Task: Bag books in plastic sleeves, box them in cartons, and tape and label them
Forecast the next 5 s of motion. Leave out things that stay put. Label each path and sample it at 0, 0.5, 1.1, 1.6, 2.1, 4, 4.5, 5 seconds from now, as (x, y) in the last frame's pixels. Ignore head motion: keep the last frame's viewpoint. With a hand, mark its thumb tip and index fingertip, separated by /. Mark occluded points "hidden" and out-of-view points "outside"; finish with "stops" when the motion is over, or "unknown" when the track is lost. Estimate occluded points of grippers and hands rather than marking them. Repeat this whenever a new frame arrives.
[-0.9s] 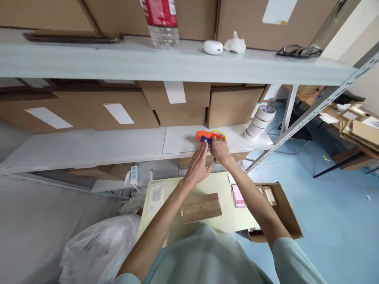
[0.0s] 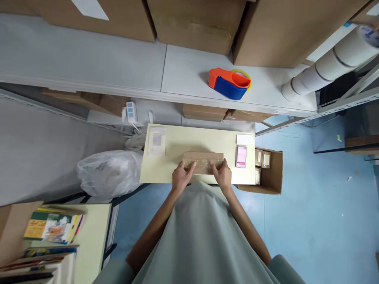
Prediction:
small cardboard carton with white labels: (203, 163) (203, 163) (199, 157) (200, 157) (203, 154) (203, 157) stops
white book in plastic sleeve: (157, 141) (157, 141) (157, 141) (157, 141) (157, 141) hidden (186, 137) (206, 156)
left hand: (194, 163)/(188, 165) (186, 161)/(188, 163) (184, 172)/(185, 164) (183, 156)/(179, 144) (185, 154)/(180, 152) unknown
right hand: (212, 162)/(222, 160) (222, 161)/(221, 158) (213, 169)/(215, 168) (217, 154)/(218, 152) (221, 156)/(221, 159) (227, 164)/(230, 164) (221, 162)/(224, 159) (220, 164)/(223, 156)

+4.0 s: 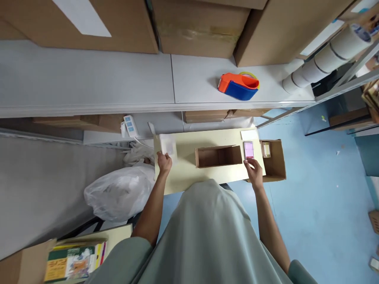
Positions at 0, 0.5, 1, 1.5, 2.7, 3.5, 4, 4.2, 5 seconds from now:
white book in plastic sleeve: hidden (210, 142) (227, 156) (222, 158) hidden hidden hidden hidden hidden
right hand: (245, 160)/(245, 160) (238, 160)/(238, 156) (236, 161)/(236, 153) (235, 163)/(236, 155) (232, 156)/(234, 149) (230, 160)/(232, 159) (231, 159)/(231, 159) (234, 161)/(231, 161) (245, 127)/(245, 120)

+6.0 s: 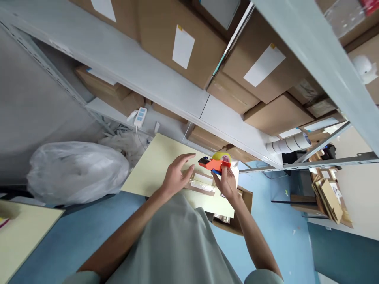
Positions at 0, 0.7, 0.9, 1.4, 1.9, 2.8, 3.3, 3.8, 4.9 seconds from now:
orange and blue tape dispenser: (216, 164) (207, 181) (204, 183) (197, 195) (198, 206) (212, 182) (209, 180) (204, 181) hidden
left hand: (194, 164)/(197, 157) (189, 183)/(191, 177) (186, 186)/(189, 179) (179, 192)/(182, 188) (185, 193)/(184, 197) (186, 174)/(186, 177) (185, 183)/(185, 171) (191, 183)/(194, 178) (186, 184)/(190, 176)
right hand: (213, 172)/(217, 167) (205, 190)/(206, 184) (201, 194)/(203, 187) (192, 206)/(199, 192) (195, 211)/(206, 207) (208, 183)/(220, 187) (206, 181)/(217, 184) (200, 183)/(213, 185) unknown

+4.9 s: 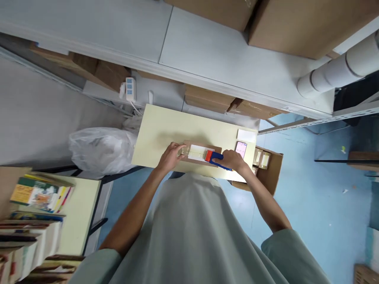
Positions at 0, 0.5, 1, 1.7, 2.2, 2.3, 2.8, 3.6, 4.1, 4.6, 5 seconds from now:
small cardboard carton with white labels: (198, 154) (202, 152) (203, 153) (203, 153) (200, 152) (199, 152) (191, 143) (190, 148) (188, 146) (187, 144) (186, 141)
orange and blue tape dispenser: hidden (214, 156) (240, 163) (231, 160) (228, 154) (228, 152) (215, 152) (209, 177) (219, 171) (218, 163) (216, 161)
left hand: (182, 155)/(186, 146) (203, 147)/(187, 137) (201, 147)/(186, 137) (201, 147)/(186, 137) (192, 146)/(178, 140) (191, 148)/(182, 146) (175, 150)/(172, 145) (167, 161)/(166, 154) (186, 163)/(181, 151) (204, 151)/(201, 137) (205, 148)/(203, 135)

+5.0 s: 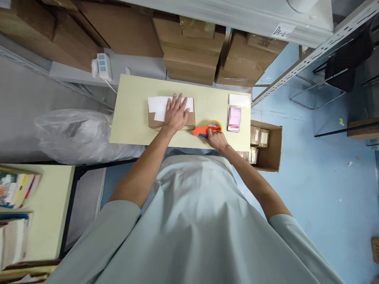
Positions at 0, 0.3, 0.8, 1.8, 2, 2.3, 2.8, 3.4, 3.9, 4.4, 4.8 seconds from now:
small cardboard carton with white labels: (171, 112) (172, 112) (171, 116) (173, 116) (170, 118) (168, 118) (169, 121) (170, 119) (160, 118) stops
orange and blue tape dispenser: (208, 130) (208, 131) (197, 140) (210, 127) (207, 126) (194, 137) (199, 128) (204, 114) (188, 137) (204, 122) (201, 121)
left hand: (191, 109)/(188, 98) (191, 110)/(189, 98) (193, 118)/(195, 111) (192, 121)/(195, 116) (177, 100)/(165, 91) (182, 103)/(179, 98) (186, 117)/(188, 113) (186, 112)/(187, 108) (185, 123)/(187, 119) (186, 130)/(188, 128) (185, 130)/(188, 125)
right hand: (203, 137)/(208, 131) (204, 137)/(209, 132) (195, 146)/(198, 142) (210, 129)/(211, 128) (209, 128)/(208, 126) (198, 140)/(193, 138) (200, 131)/(199, 131) (208, 117)/(204, 115) (190, 141)/(186, 141) (209, 125)/(205, 124) (202, 125)/(199, 125)

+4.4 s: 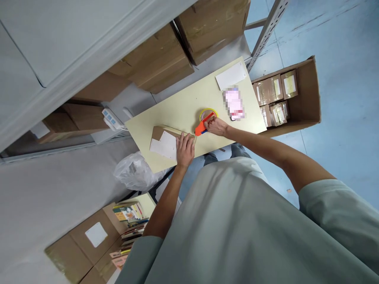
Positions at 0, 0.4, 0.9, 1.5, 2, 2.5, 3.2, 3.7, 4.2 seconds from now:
small cardboard carton with white labels: (171, 145) (169, 145) (169, 145) (168, 160) (168, 160) (172, 146) (182, 133) (194, 135) (192, 140)
orange and blue tape dispenser: (205, 122) (202, 123) (203, 115) outside outside outside stops
left hand: (193, 144)/(194, 138) (192, 143)/(193, 136) (196, 148)/(199, 140) (103, 59)/outside (97, 93)/(73, 64) (161, 126)/(153, 123) (168, 135)/(169, 130) (181, 137)/(186, 138) (182, 140)/(187, 137)
right hand: (211, 125)/(208, 123) (204, 128)/(202, 128) (205, 122)/(207, 121) (88, 16)/outside outside (190, 134)/(195, 138) (211, 123)/(208, 119) (209, 125)/(211, 122) (208, 129)/(213, 135)

